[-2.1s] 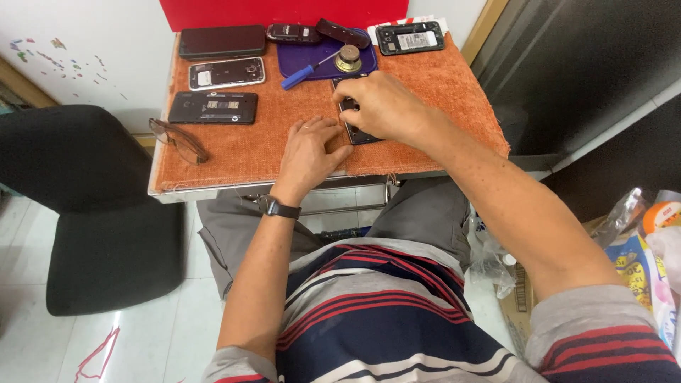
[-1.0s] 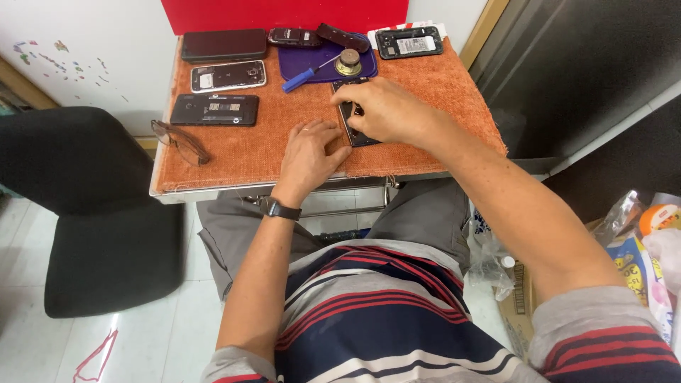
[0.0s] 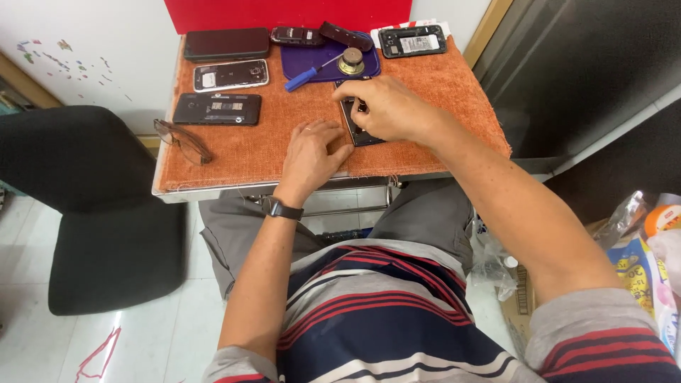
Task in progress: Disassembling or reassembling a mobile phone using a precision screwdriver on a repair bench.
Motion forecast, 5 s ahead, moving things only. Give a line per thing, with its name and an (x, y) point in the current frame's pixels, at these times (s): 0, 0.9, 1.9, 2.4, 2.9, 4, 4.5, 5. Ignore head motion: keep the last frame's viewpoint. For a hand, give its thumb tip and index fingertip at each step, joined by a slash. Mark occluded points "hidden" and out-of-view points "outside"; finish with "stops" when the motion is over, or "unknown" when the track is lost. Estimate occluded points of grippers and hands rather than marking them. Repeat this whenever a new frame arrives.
left hand: (351, 148)/(346, 133) (352, 147)/(346, 133) (352, 146)/(346, 132) (350, 146)/(345, 133) (351, 146)/(346, 133) (349, 149)/(345, 133) (337, 149)/(338, 132) (341, 143)/(337, 127)

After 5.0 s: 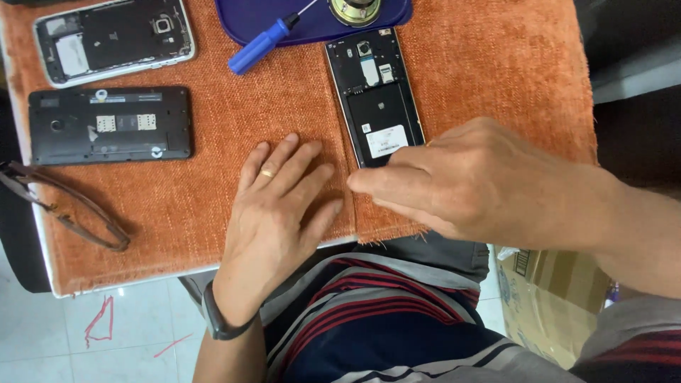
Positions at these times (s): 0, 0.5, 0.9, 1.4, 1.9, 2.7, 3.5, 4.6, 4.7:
left hand: (341, 202)/(333, 168) (383, 201)/(354, 150) (349, 172)/(342, 140) (368, 180)/(348, 147) (366, 187)/(348, 148) (372, 219)/(346, 147) (369, 220)/(350, 143) (362, 212)/(349, 163) (362, 211)/(347, 164)
right hand: (382, 177)/(362, 178) (392, 225)/(341, 225) (396, 200)/(344, 215) (378, 153)/(377, 163) (388, 192)/(338, 178) (367, 184)/(362, 167) (396, 182)/(340, 185) (363, 181)/(348, 171) (362, 166)/(345, 153)

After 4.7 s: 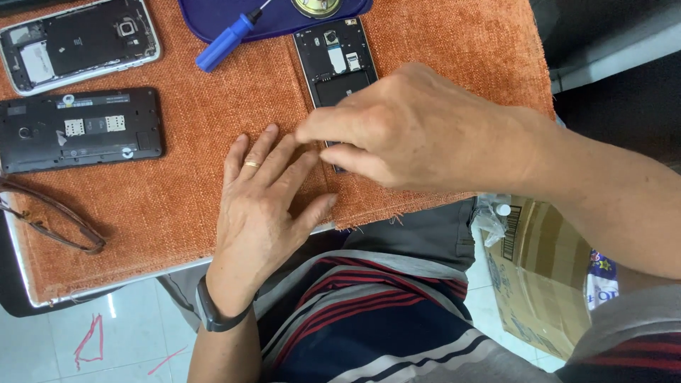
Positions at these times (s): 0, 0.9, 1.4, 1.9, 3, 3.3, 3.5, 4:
right hand: (323, 148)/(305, 135) (324, 162)/(303, 161) (336, 153)/(286, 144) (334, 161)/(289, 149) (339, 165)/(310, 169) (347, 170)/(300, 163) (340, 157)/(300, 137) (333, 158)/(280, 137)

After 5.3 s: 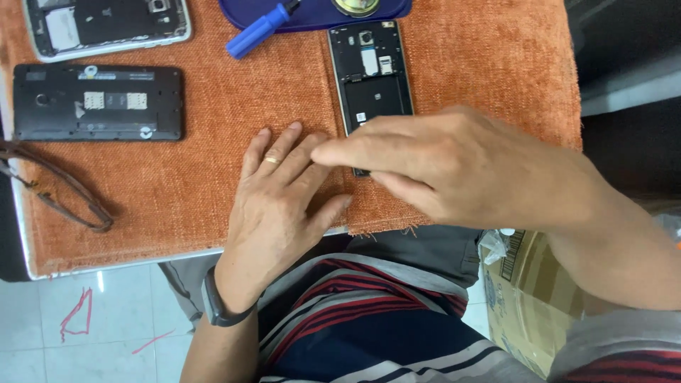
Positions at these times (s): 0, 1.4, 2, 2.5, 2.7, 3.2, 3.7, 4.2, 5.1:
right hand: (376, 162)/(318, 149) (363, 178)/(333, 149) (355, 175)/(340, 158) (368, 177)/(328, 162) (363, 184)/(338, 163) (370, 171)/(332, 162) (361, 182)/(335, 157) (371, 178)/(339, 171) outside

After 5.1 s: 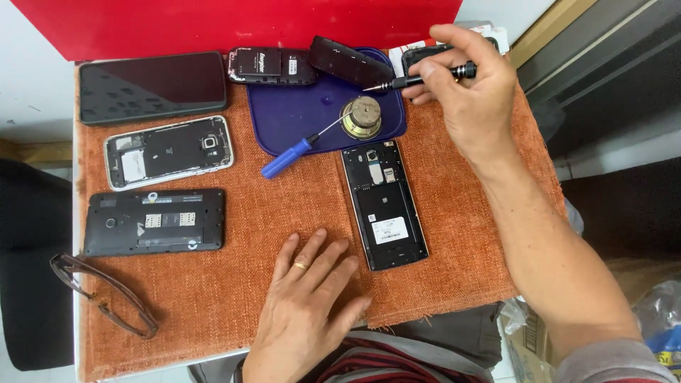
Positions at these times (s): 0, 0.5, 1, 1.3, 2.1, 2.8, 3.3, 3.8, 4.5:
black precision screwdriver: (419, 80) (418, 85) (416, 83) (412, 87) (441, 165) (446, 241) stops
right hand: (422, 64)/(429, 33) (421, 69)/(426, 39) (424, 67)/(428, 40) (420, 70)/(422, 47) (449, 152)/(454, 115) (454, 235)/(462, 202) (453, 237)/(461, 204) (451, 241)/(459, 207) (455, 236)/(462, 206)

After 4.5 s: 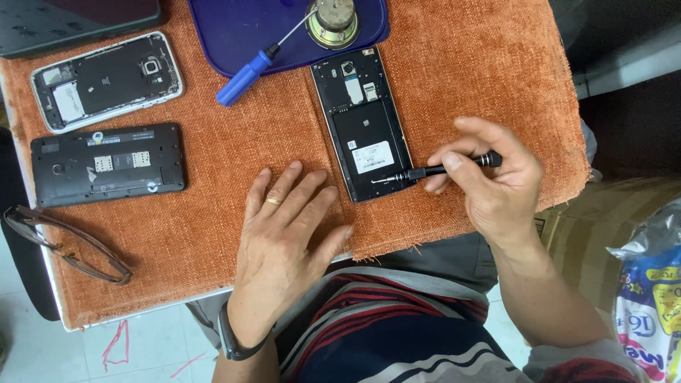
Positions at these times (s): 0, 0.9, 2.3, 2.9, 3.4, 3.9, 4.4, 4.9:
black precision screwdriver: (436, 170) (440, 171) (435, 174) (451, 171) (443, 173) (446, 174) (436, 171) (449, 171)
left hand: (352, 227)/(336, 191) (351, 226)/(335, 190) (365, 225)/(348, 181) (380, 216)/(368, 180) (380, 209)/(370, 181) (368, 208)/(359, 180) (370, 211)/(356, 173) (370, 210)/(354, 174)
right hand: (447, 158)/(455, 122) (453, 165)/(468, 122) (445, 160)/(461, 126) (464, 155)/(479, 127) (453, 156)/(469, 129) (459, 158)/(479, 130) (445, 158)/(466, 124) (460, 158)/(501, 122)

